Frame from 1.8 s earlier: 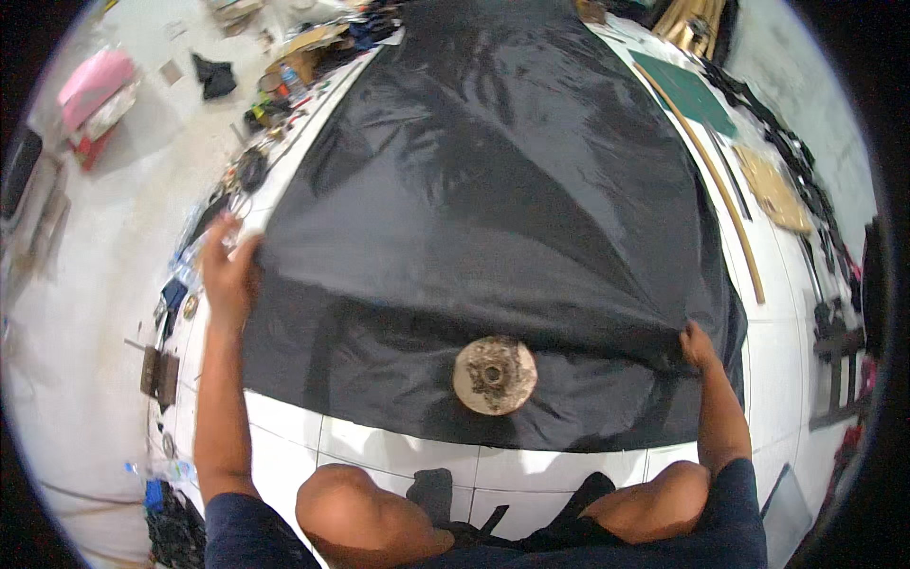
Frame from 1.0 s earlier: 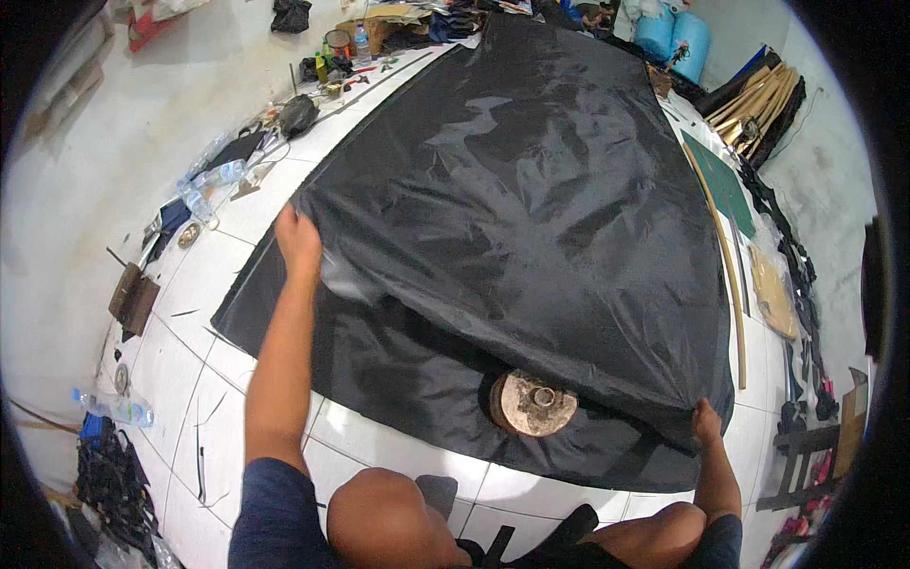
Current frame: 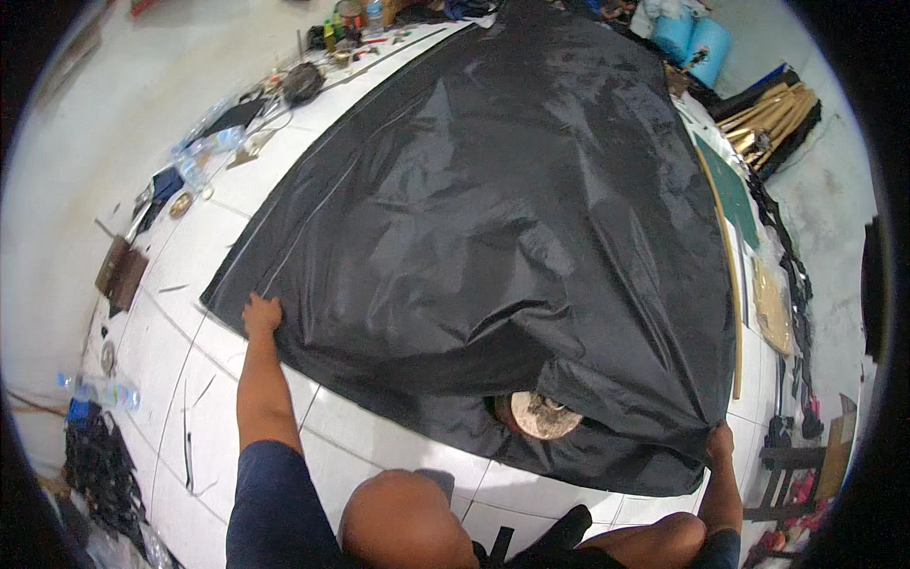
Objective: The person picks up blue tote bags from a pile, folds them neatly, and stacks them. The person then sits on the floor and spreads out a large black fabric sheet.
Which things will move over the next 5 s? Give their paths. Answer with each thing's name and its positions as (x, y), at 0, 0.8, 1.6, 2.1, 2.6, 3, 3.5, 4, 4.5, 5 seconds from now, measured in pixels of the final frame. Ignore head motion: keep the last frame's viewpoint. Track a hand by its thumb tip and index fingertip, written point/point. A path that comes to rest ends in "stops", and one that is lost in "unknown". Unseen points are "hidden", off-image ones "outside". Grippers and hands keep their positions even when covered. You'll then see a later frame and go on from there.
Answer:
large black fabric sheet: (519, 199) (529, 192) (584, 193) (646, 217) (576, 249) (603, 236) (606, 222) (589, 211) (605, 212) (549, 264)
left hand: (275, 301)/(251, 294) (200, 251)/(193, 253) (302, 294)/(295, 287) (289, 106)/(292, 108) (311, 289)/(309, 285) (299, 318)/(299, 317) (297, 306)/(291, 307) (264, 306)/(251, 308) (294, 309)/(285, 313) (373, 346)/(380, 352)
right hand: (715, 429)/(718, 426) (686, 439)/(689, 437) (639, 455)/(658, 430) (790, 314)/(798, 302) (698, 456)/(702, 444) (668, 487)/(674, 479) (717, 458)/(722, 455) (681, 470)/(685, 460) (710, 453)/(714, 448) (595, 482)/(607, 479)

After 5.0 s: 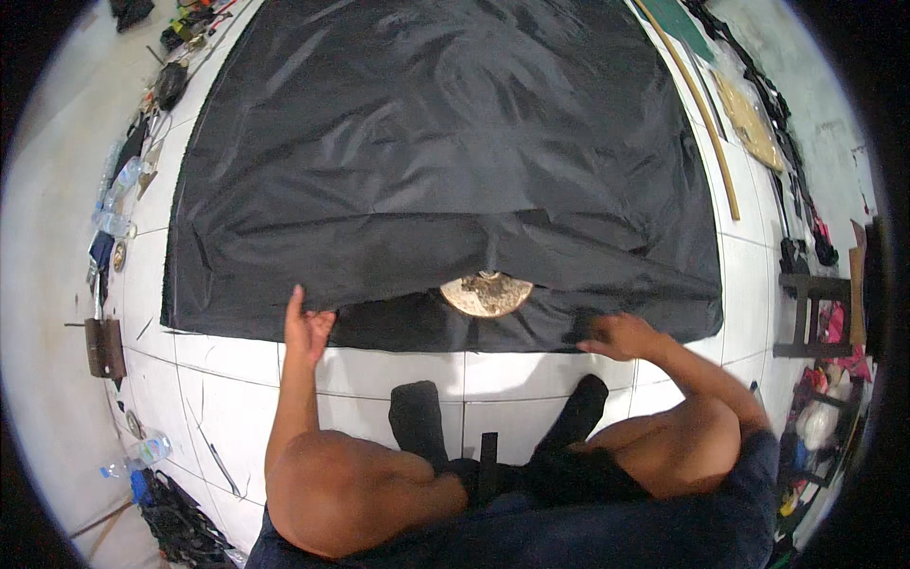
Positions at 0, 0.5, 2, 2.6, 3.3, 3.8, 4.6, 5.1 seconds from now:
large black fabric sheet: (441, 121) (449, 132) (536, 144) (565, 130) (555, 133) (574, 133) (568, 128) (537, 182)
round red tin can weight: (486, 294) (470, 282) (531, 409) stops
left hand: (297, 289)/(310, 290) (324, 274)/(333, 281) (299, 306)/(302, 308) (301, 320)/(293, 299) (279, 323)/(264, 304) (344, 296)/(317, 270) (386, 301)/(361, 268) (385, 303)/(366, 266)
right hand: (590, 341)/(606, 332) (497, 289)/(499, 253) (694, 301)/(690, 328) (719, 283)/(713, 278) (706, 311)/(711, 316) (711, 320)/(717, 318) (686, 249)/(702, 248) (691, 309)/(707, 304)

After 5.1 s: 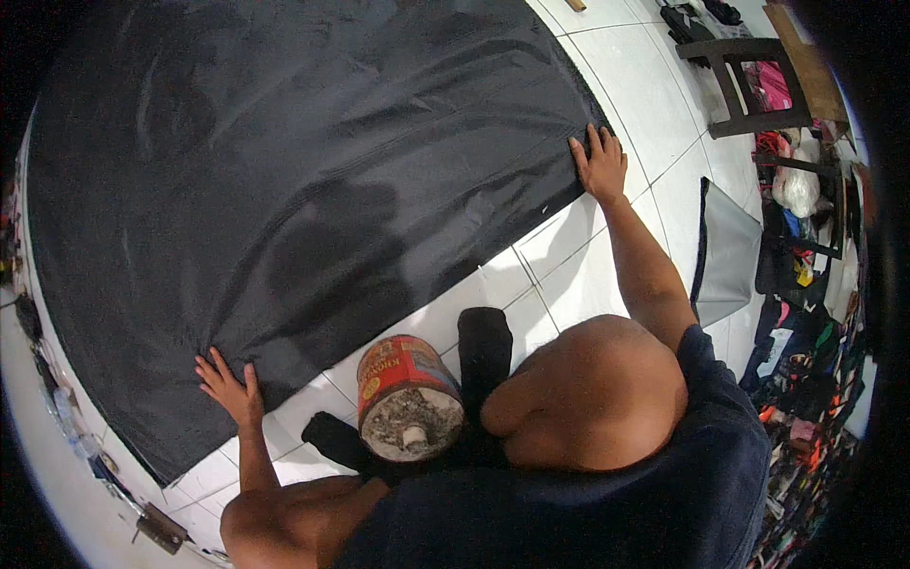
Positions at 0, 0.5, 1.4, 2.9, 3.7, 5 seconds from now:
large black fabric sheet: (270, 156) (264, 196) (248, 234) (156, 237) (247, 113) (178, 55)
left hand: (248, 364)/(213, 349) (255, 364)/(215, 349) (307, 386)/(297, 366) (162, 413)/(157, 431) (248, 347)/(210, 330) (176, 439)/(158, 419)
right hand: (574, 146)/(594, 127) (583, 149)/(601, 130) (464, 273)/(443, 259) (470, 297)/(451, 247) (452, 190)/(462, 145) (446, 417)/(419, 411)

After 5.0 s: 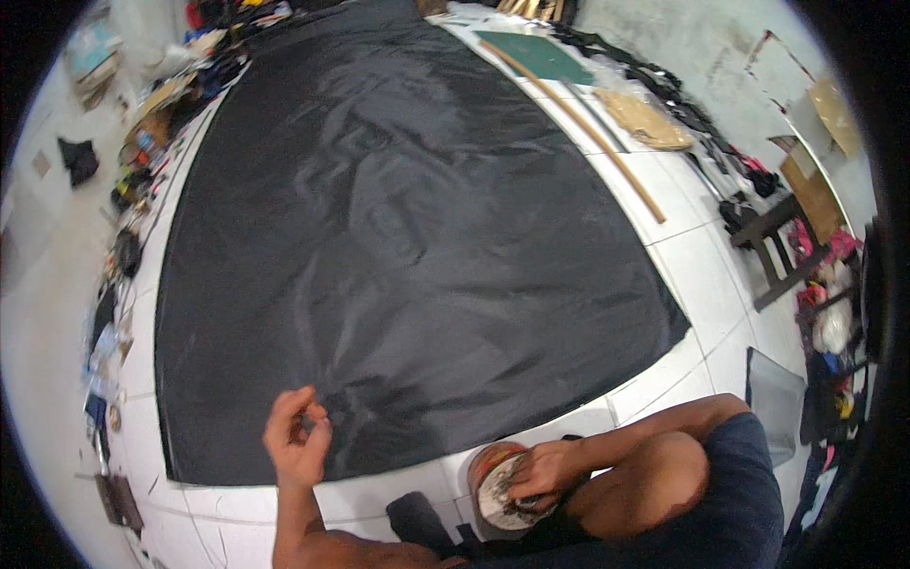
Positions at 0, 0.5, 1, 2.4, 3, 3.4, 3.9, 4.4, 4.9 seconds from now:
round red tin can weight: (508, 486) (502, 485) (503, 487) (460, 389) stops
right hand: (535, 505)/(515, 497) (539, 498)/(520, 486) (537, 501)/(526, 489) (580, 451)/(570, 405) (800, 488)/(797, 494) (794, 161)/(791, 169) (766, 172)/(769, 183) (641, 12)/(644, 16) outside

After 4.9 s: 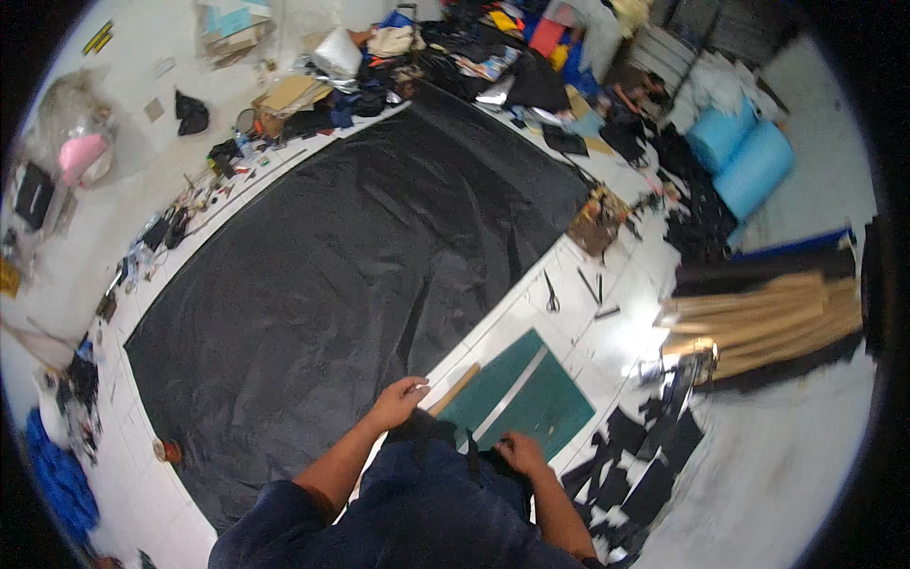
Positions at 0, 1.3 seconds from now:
left hand: (424, 395)/(421, 388) (466, 330)/(463, 334)
right hand: (498, 448)/(505, 439) (533, 262)/(539, 266)

